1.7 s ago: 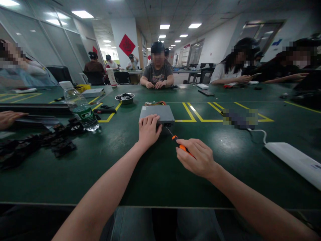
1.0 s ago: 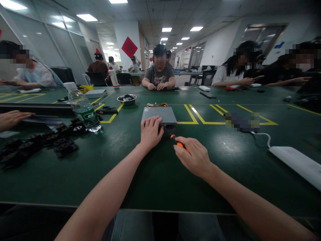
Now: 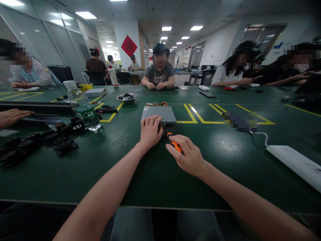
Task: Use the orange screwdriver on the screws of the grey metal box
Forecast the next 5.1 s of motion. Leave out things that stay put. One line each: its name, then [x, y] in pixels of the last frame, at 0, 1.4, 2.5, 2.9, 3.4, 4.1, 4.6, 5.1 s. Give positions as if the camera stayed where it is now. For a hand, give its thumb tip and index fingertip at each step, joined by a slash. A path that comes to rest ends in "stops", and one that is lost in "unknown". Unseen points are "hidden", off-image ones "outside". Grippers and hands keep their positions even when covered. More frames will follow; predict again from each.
right hand: [239, 149]/[231, 145] [239, 145]/[235, 143] [241, 143]/[236, 142] [241, 143]/[236, 143] [241, 143]/[237, 140] [240, 143]/[237, 142] [241, 145]/[236, 144] [241, 143]/[237, 138]

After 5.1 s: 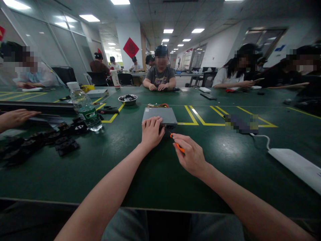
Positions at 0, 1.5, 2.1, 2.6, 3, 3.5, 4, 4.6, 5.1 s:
orange and black screwdriver: [174, 139] [188, 138] [189, 135] [186, 136] [187, 137] [187, 137] [185, 139] [187, 139] [184, 138]
right hand: [242, 145]/[239, 140] [255, 142]/[256, 144] [255, 140]/[256, 140] [251, 144]/[249, 141] [253, 142]/[253, 137] [252, 142]/[253, 138] [253, 143]/[250, 140] [253, 142]/[254, 138] [252, 144]/[249, 141]

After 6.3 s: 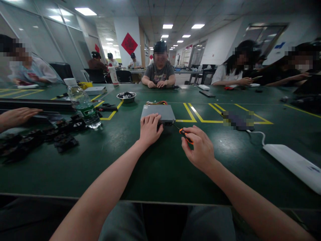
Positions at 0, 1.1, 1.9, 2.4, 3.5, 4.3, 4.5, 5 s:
orange and black screwdriver: [185, 135] [182, 136] [173, 137] [175, 137] [174, 141] [177, 139] [173, 140] [173, 141]
right hand: [250, 138]/[250, 134] [251, 143]/[247, 143] [241, 144]/[237, 143] [237, 143]/[239, 137] [236, 144]/[237, 142] [237, 141]/[241, 135] [234, 147]/[232, 144] [235, 146]/[234, 144]

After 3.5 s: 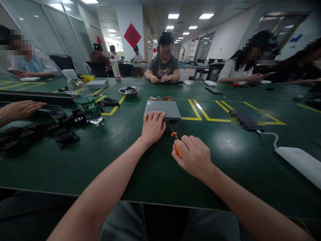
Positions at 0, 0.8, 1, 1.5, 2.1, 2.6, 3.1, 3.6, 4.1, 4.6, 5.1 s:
right hand: [241, 144]/[242, 142] [243, 140]/[247, 134] [239, 147]/[236, 143] [240, 146]/[239, 144] [241, 145]/[240, 144] [243, 144]/[242, 143] [242, 145]/[240, 143] [242, 145]/[240, 143] [242, 145]/[240, 143] [244, 144]/[241, 141] [244, 143]/[242, 142]

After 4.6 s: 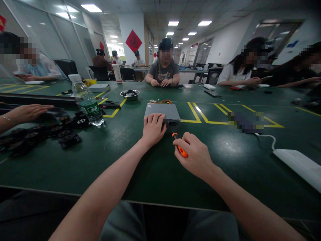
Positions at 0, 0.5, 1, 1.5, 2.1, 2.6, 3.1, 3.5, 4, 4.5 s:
orange and black screwdriver: [177, 139] [176, 139] [175, 139] [176, 138] [177, 137] [175, 139] [189, 136] [188, 136] stops
right hand: [243, 145]/[241, 142] [243, 144]/[241, 143] [239, 146]/[239, 144] [241, 143]/[240, 141] [242, 141]/[244, 135] [241, 145]/[241, 144] [257, 140]/[257, 140] [255, 139]/[255, 139] [252, 141]/[253, 140] [256, 145]/[255, 143]

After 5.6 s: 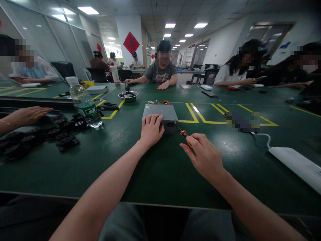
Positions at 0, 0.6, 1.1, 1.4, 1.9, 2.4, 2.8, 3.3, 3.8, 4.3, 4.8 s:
right hand: [250, 143]/[251, 137] [250, 141]/[252, 132] [250, 142]/[252, 143] [254, 143]/[252, 142] [253, 143]/[254, 143] [252, 143]/[248, 138] [254, 140]/[251, 134] [253, 140]/[253, 133] [254, 138]/[256, 132] [253, 139]/[257, 136] [249, 147]/[248, 146]

